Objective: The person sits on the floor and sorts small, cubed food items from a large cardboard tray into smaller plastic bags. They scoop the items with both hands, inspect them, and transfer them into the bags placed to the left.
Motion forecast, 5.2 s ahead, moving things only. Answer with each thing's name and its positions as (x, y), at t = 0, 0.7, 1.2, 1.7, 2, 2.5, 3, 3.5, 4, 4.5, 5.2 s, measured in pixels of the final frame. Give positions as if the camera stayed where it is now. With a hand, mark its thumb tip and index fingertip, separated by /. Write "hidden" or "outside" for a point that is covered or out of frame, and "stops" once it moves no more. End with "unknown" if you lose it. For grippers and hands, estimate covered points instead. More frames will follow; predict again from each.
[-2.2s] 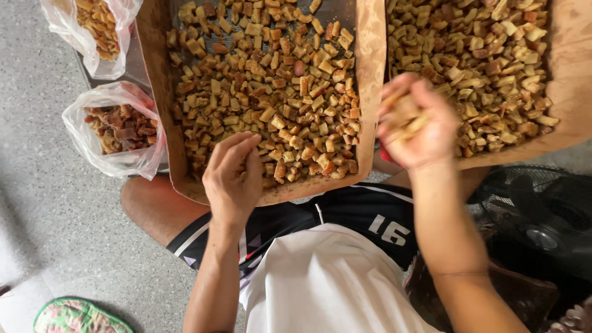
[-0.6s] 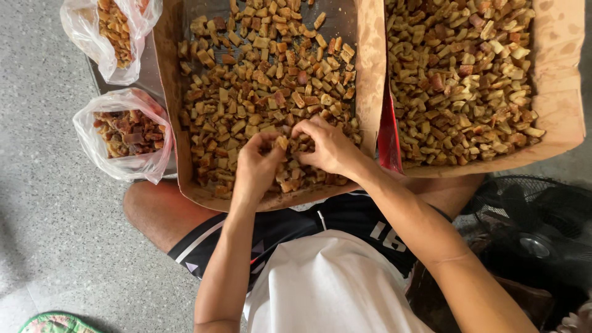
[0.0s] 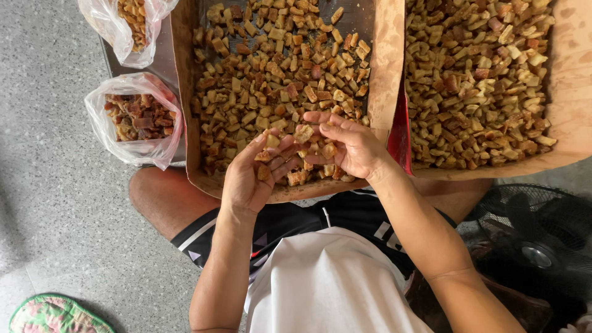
handful of golden food cubes: (301, 146) (304, 149) (303, 151) (302, 161) (381, 129) hidden hidden hidden hidden hidden hidden
handful of golden food cubes: hidden hidden hidden hidden hidden hidden hidden hidden (279, 141) (275, 150) (301, 157)
left hand: (257, 137)/(275, 131) (259, 142)/(277, 130) (252, 140)/(266, 129) (314, 175)/(324, 165) (266, 148)/(276, 144) (313, 170)/(312, 146) (252, 162)/(227, 138) (271, 169)/(258, 137) (268, 145)/(267, 129) (252, 139)/(276, 117) (298, 167)/(300, 138)
right hand: (326, 123)/(307, 118) (340, 109)/(309, 121) (345, 111)/(303, 123) (318, 123)/(298, 131) (401, 94)/(387, 107) (386, 103)/(392, 76) (261, 158)/(247, 124) (302, 177)/(294, 137) (302, 141)/(298, 129) (316, 134)/(303, 122) (325, 159)/(316, 152)

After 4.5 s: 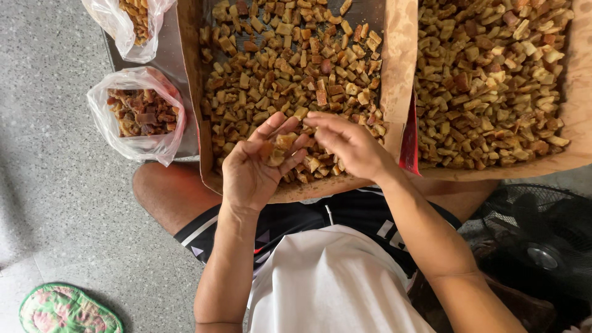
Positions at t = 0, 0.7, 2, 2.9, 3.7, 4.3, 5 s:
handful of golden food cubes: (278, 149) (306, 156) (311, 162) (310, 164) (307, 160) (312, 165) (329, 156)
left hand: (255, 138)/(280, 115) (303, 166)/(305, 136) (292, 166)/(301, 145) (295, 165)/(301, 151) (297, 162)/(298, 149) (298, 160)/(300, 155) (335, 167)/(320, 124)
right hand: (321, 132)/(307, 119) (330, 158)/(321, 151) (338, 135)/(327, 143) (331, 154)/(314, 153) (309, 165)/(305, 150) (308, 167)/(304, 159) (329, 128)/(316, 135)

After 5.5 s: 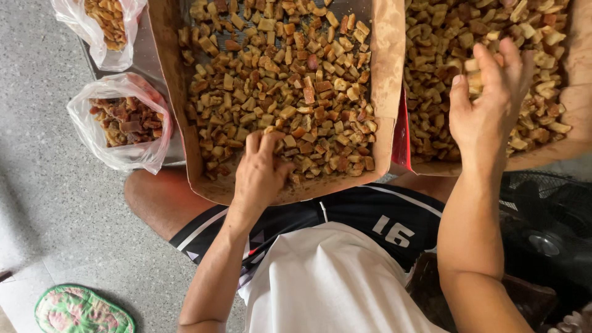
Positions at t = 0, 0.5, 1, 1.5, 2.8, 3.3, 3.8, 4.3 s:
handful of golden food cubes: hidden (229, 152) (257, 153) (258, 157) (294, 169) (302, 164) (294, 182) (463, 86)
left hand: (290, 164)/(278, 135) (223, 152)/(222, 141) (238, 146)/(255, 123) (236, 146)/(249, 133) (293, 177)/(292, 169) (291, 181)/(290, 172) (305, 180)/(297, 168) (285, 155)/(269, 126)
right hand: (455, 80)/(467, 56) (294, 175)/(278, 129) (326, 127)/(316, 117) (313, 154)/(296, 142) (311, 167)/(301, 152) (322, 143)/(291, 145) (308, 139)/(279, 157) (463, 78)/(459, 69)

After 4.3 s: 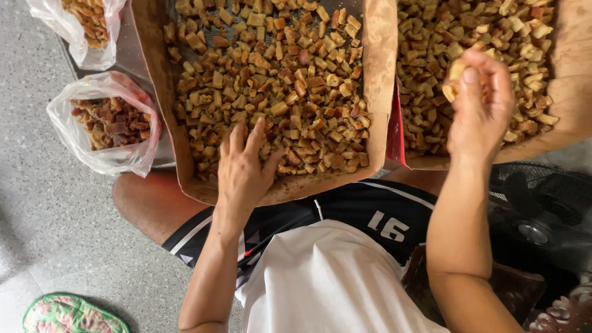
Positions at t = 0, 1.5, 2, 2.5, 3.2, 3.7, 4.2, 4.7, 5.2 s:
handful of golden food cubes: hidden (290, 145) (294, 146) (283, 153) (331, 146) hidden hidden hidden hidden
handful of golden food cubes: hidden hidden hidden hidden hidden hidden (281, 133) (281, 131) (296, 139)
left hand: (281, 152)/(264, 123) (251, 135)/(270, 120) (246, 139)/(271, 122) (249, 145)/(265, 126) (271, 153)/(281, 143) (295, 161)/(278, 119) (282, 142)/(269, 135) (244, 130)/(274, 122) (239, 136)/(273, 116)
right hand: (458, 71)/(454, 62) (316, 116)/(287, 112) (329, 117)/(302, 112) (314, 124)/(288, 132) (336, 116)/(326, 123) (415, 92)/(434, 66) (292, 143)/(289, 101) (298, 132)/(291, 117) (338, 117)/(305, 105)

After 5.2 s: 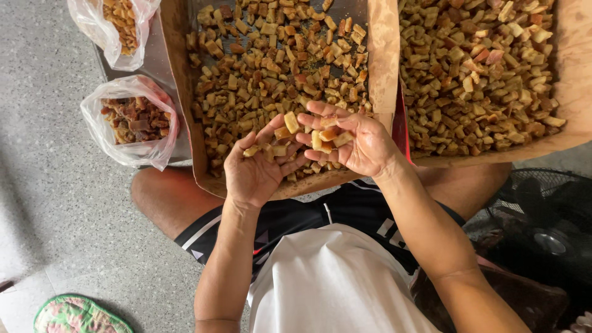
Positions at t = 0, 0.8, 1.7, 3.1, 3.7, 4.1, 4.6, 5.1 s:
handful of golden food cubes: (303, 137) (298, 140) (290, 147) hidden hidden hidden hidden hidden
small reddish-brown food piece: hidden hidden hidden hidden (325, 162) (317, 169) stops
left hand: (250, 133)/(282, 116) (253, 139)/(266, 121) (260, 146)/(261, 119) (287, 161)/(283, 143) (318, 178)/(321, 160) (305, 176)/(312, 170) (304, 174)/(311, 169) (310, 182)/(312, 173)
right hand: (342, 115)/(312, 105) (330, 120)/(306, 113) (310, 125)/(295, 123) (364, 113)/(359, 112) (324, 172)/(332, 160) (322, 174)/(325, 149) (323, 168)/(320, 156) (320, 160)/(326, 156)

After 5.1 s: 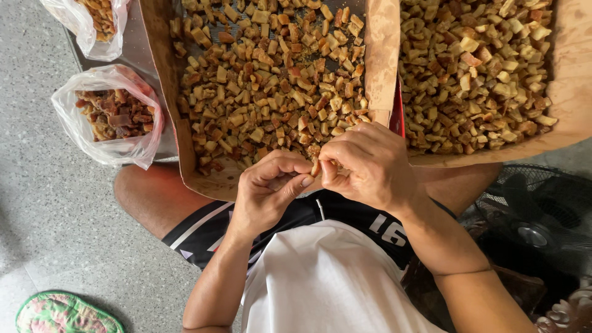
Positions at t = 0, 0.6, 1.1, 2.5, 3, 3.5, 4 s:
small reddish-brown food piece: (315, 167) (307, 165) (311, 169) (189, 131) hidden hidden hidden
handful of golden food cubes: hidden hidden hidden hidden hidden (278, 131) (304, 143)
left hand: (308, 180)/(311, 171) (298, 170)/(304, 165) (307, 182)/(305, 172) (192, 144)/(187, 141) (288, 158)/(269, 124) (260, 133)/(261, 121) (254, 136)/(274, 120)
right hand: (320, 157)/(327, 154) (338, 170)/(334, 168) (318, 169)/(314, 153) (312, 155)/(317, 137) (314, 172)/(308, 112) (288, 133)/(284, 118) (347, 108)/(315, 106)

